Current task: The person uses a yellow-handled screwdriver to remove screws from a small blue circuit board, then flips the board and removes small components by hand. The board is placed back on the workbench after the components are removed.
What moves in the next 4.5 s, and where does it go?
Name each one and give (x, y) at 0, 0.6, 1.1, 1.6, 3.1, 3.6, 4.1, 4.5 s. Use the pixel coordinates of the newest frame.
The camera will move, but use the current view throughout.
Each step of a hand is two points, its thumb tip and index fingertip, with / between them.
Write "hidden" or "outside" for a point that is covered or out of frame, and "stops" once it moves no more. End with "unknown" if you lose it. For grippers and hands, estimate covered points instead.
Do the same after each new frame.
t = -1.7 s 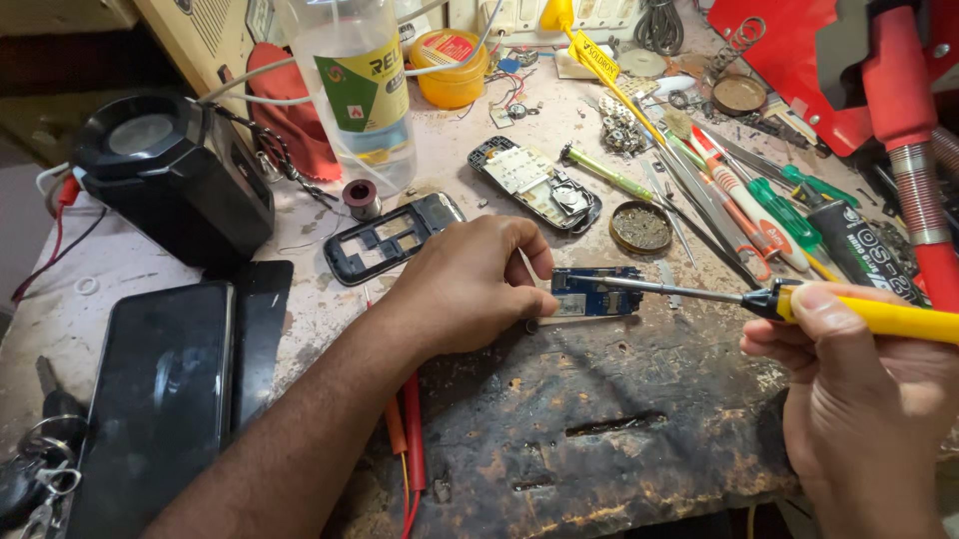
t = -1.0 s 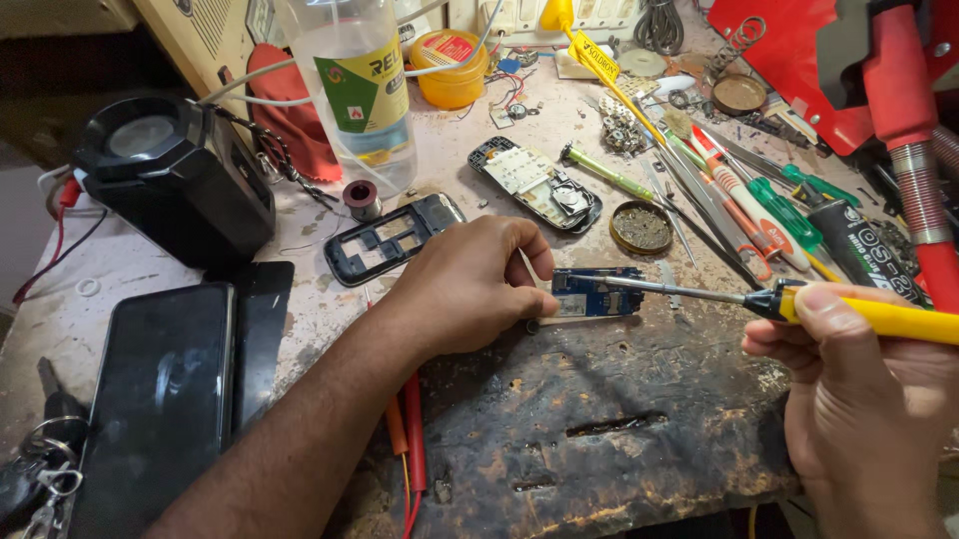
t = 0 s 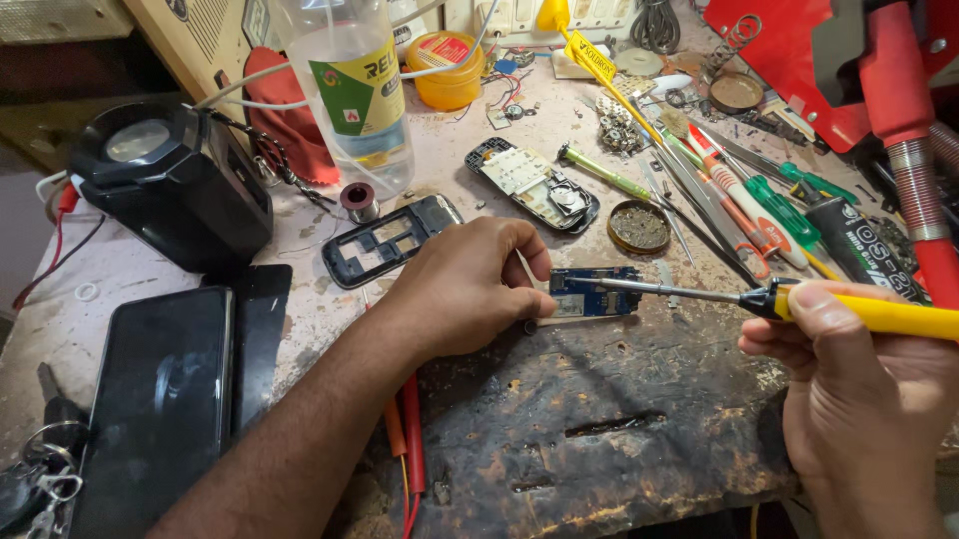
yellow-handled soldering iron: (776, 302) (775, 303) (778, 302) (776, 301) (781, 303) (778, 303) (778, 303) (840, 325)
right hand: (815, 294)/(812, 290) (817, 296)/(813, 286) (818, 293)/(814, 292) (817, 295)/(816, 284) (822, 296)/(810, 294) (817, 297)/(811, 293) (818, 295)/(812, 291) (885, 349)/(876, 347)

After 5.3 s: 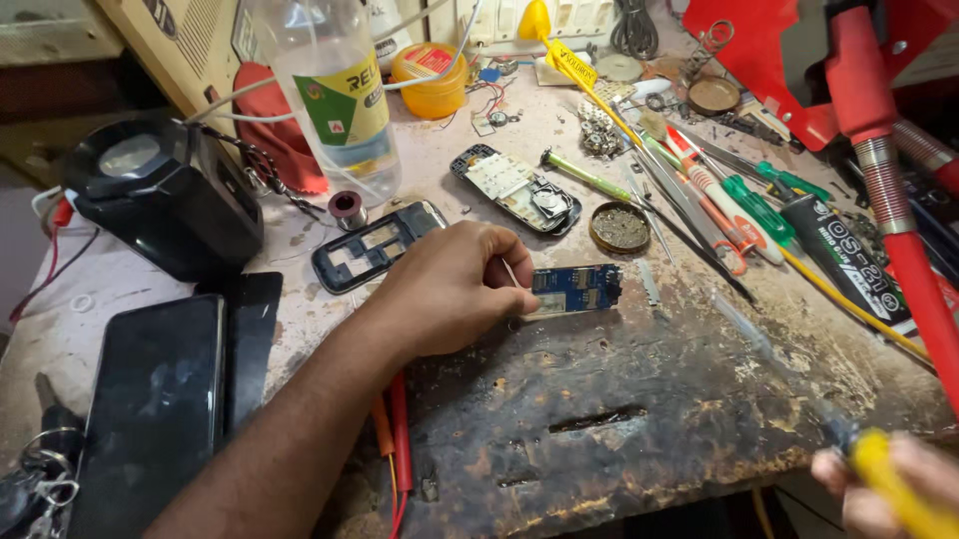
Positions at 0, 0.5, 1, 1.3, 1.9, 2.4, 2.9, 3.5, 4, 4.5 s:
yellow-handled soldering iron: (854, 442) (757, 245) (809, 265) (770, 293) (747, 286) (744, 284) (746, 285) (782, 293) (796, 293) (799, 294)
left hand: (530, 307)/(514, 296) (533, 306)/(519, 298) (533, 311)/(517, 301) (534, 309)/(515, 302) (532, 308)/(514, 304) (532, 308)/(516, 300) (532, 309)/(516, 301) (533, 310)/(517, 300) (537, 313)/(516, 286) (537, 313)/(527, 275)
right hand: (845, 435)/(850, 411) (767, 236)/(790, 220) (858, 254)/(847, 258) (820, 284)/(810, 290) (788, 270)/(777, 277) (784, 263)/(781, 268) (790, 265)/(785, 273) (839, 273)/(834, 290) (854, 286)/(867, 285) (860, 284)/(861, 286)

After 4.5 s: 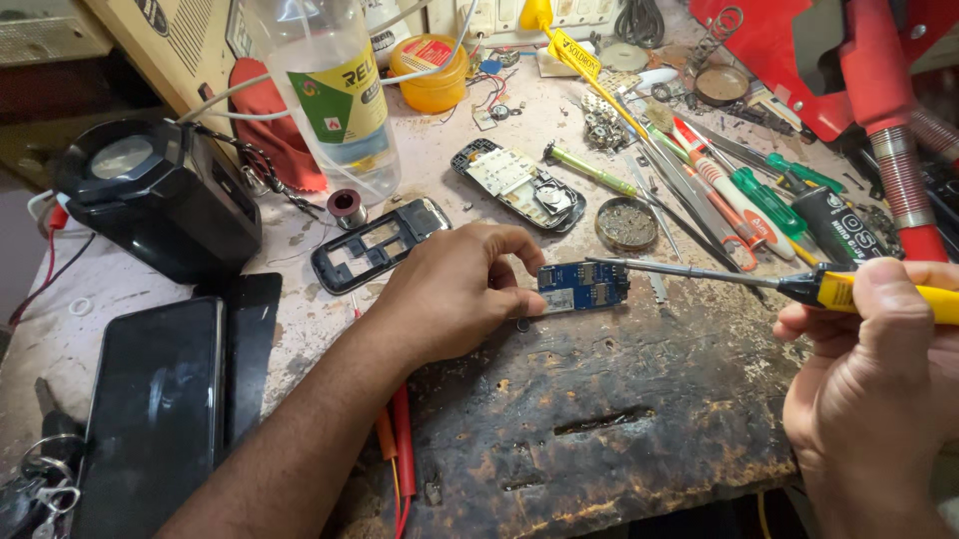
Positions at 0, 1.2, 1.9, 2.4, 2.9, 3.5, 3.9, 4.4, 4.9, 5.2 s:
yellow-handled soldering iron: (817, 289) (779, 291) (763, 286) (766, 286) (770, 287) (765, 288) (784, 292) (822, 294) (813, 301) (838, 296)
right hand: (883, 279)/(884, 280) (836, 272)/(849, 283) (821, 264)/(826, 285) (827, 265)/(834, 277) (826, 271)/(842, 281) (820, 272)/(836, 281) (853, 280)/(853, 287) (894, 294)/(880, 305) (889, 289)/(880, 303) (922, 306)/(860, 327)

